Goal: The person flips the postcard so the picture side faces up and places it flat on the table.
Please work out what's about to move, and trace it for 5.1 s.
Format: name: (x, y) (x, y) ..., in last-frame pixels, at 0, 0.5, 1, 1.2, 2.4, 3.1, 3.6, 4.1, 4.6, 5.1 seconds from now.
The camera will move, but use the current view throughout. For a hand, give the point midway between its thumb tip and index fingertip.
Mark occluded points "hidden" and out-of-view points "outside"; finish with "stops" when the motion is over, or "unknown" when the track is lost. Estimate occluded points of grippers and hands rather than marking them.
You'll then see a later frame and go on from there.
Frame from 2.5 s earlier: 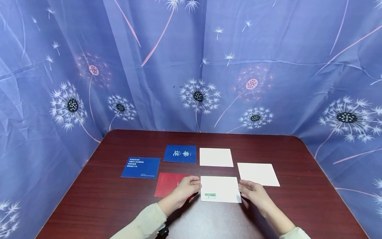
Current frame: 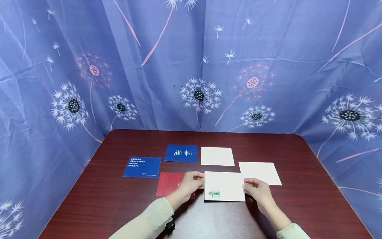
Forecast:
green postcard with white back: (224, 187) (224, 176) (223, 174) (223, 175) (221, 183) (221, 186) stops
left hand: (208, 180) (207, 171) (205, 168) (205, 169) (205, 178) (204, 183) (204, 185) (205, 172) (204, 155) (205, 154)
right hand: (246, 184) (245, 175) (246, 172) (245, 172) (241, 181) (240, 184) (240, 186) (239, 175) (235, 154) (234, 153)

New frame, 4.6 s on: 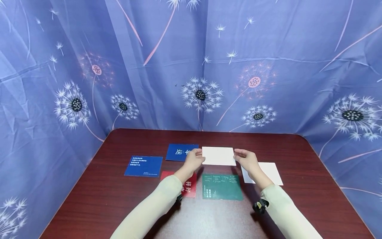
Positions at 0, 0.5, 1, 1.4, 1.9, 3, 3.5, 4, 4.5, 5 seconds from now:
red postcard with white back: (218, 156) (218, 156) (218, 156) (218, 156) (219, 156) (218, 148) stops
left hand: (206, 155) (206, 154) (206, 153) (205, 152) (204, 152) (205, 147) stops
right hand: (237, 154) (236, 153) (235, 154) (236, 153) (238, 152) (237, 147) (240, 146) (240, 145) (238, 148) (235, 149)

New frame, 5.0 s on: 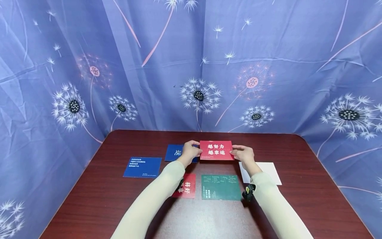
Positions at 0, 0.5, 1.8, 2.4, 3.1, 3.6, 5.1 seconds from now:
left hand: (203, 148) (204, 152) (209, 151) (228, 155) (240, 162) (243, 166) (244, 166)
right hand: (234, 149) (233, 152) (238, 152) (257, 154) (275, 162) (278, 168) (281, 169)

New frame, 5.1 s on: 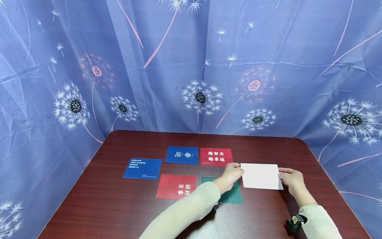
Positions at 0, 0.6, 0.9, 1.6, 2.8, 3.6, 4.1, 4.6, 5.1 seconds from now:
blue postcard with white back: (261, 176) (260, 171) (259, 168) (262, 164) (257, 165) (257, 167) stops
left hand: (245, 169) (245, 167) (245, 165) (245, 161) (241, 162) (243, 165) (243, 165) (243, 166) (242, 161)
right hand: (282, 172) (278, 170) (280, 168) (285, 164) (275, 162) (276, 166) stops

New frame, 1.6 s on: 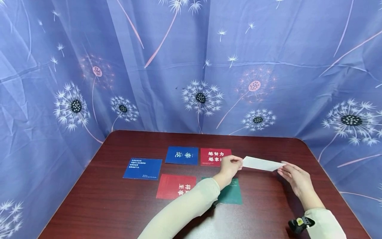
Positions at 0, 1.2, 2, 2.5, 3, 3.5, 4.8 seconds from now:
blue postcard with white back: (263, 164) (258, 166) (257, 167) stops
left hand: (245, 161) (242, 162) (243, 165) (243, 166) (243, 166) (242, 161) (186, 143)
right hand: (285, 164) (275, 163) (276, 166) (275, 168) (275, 169) (275, 167) (259, 149)

